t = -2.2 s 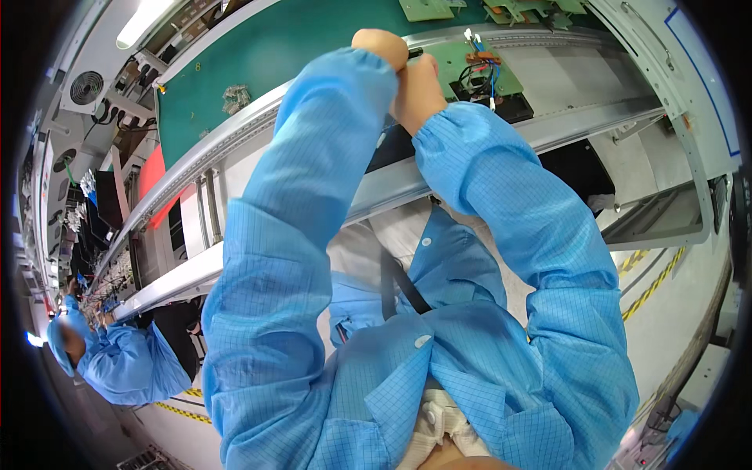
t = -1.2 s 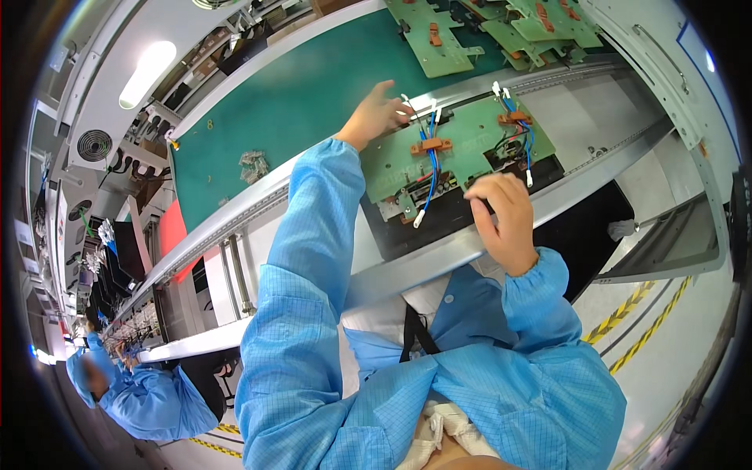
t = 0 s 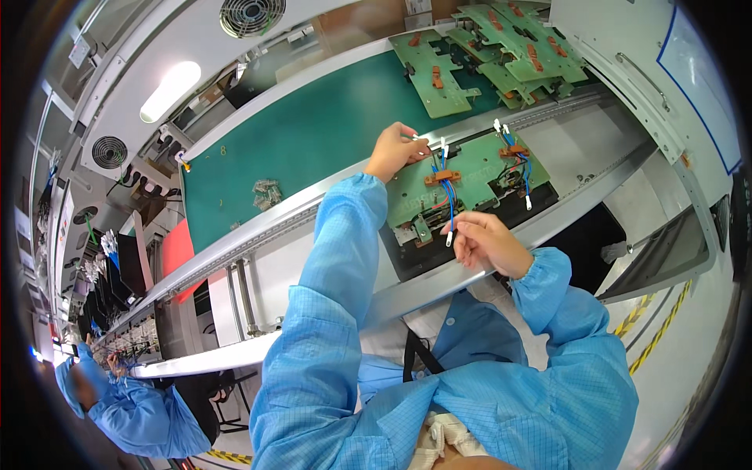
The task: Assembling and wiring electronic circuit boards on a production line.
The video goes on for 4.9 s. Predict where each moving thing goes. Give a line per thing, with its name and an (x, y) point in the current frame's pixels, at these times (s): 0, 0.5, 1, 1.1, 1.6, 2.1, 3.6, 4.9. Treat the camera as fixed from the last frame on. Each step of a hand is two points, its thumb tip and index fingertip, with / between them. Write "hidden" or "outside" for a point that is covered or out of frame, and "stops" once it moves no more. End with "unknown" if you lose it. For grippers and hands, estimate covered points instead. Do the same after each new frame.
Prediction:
black wire with white connector: (432, 156) (434, 151) (434, 155) (436, 155) (435, 152) (447, 146) (459, 146) (463, 145)
blue wire with white connectors: (451, 202) (455, 196) (454, 197) (454, 197) (452, 195) (466, 189) (468, 183) (468, 183)
left hand: (427, 141)/(415, 135) (428, 137)/(423, 129) (423, 135)/(418, 130) (424, 136)/(419, 130) (426, 139)/(419, 127) (438, 135)/(433, 123) (446, 133)/(453, 130) (469, 220)/(478, 209)
right hand: (463, 223)/(447, 230) (473, 192)/(468, 184) (464, 199)/(465, 187) (463, 200)/(465, 189) (468, 204)/(469, 195) (469, 216)/(459, 201) (516, 192)/(503, 202) (549, 180)/(540, 180)

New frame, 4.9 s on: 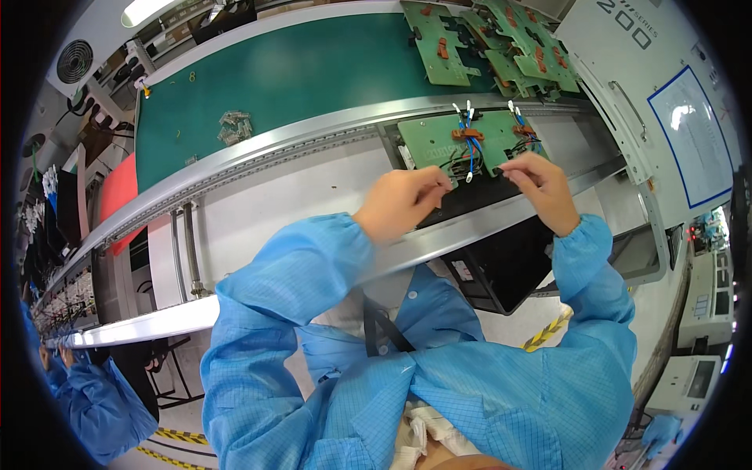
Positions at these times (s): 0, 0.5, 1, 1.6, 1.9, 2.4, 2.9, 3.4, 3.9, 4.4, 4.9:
blue wire with white connectors: (472, 152) (482, 149) (498, 142) (510, 143) (514, 149) (517, 145) (508, 152) (499, 150) (496, 151) (504, 153) (504, 153)
left hand: (435, 192)/(444, 183) (465, 191)/(472, 177) (482, 184)/(499, 162) (478, 185)/(502, 162) (480, 193)/(505, 166) (470, 174)/(477, 167) (453, 185)/(462, 184) (447, 190)/(456, 187) (442, 192)/(448, 191) stops
right hand: (517, 171)/(508, 169) (490, 168)/(491, 157) (512, 163)/(514, 152) (515, 163)/(520, 153) (516, 164)/(521, 157) (536, 159)/(536, 157) (518, 167)/(511, 174) (510, 160)/(511, 180) (506, 165)/(498, 178) (562, 161)/(551, 170) (555, 155)/(550, 166)

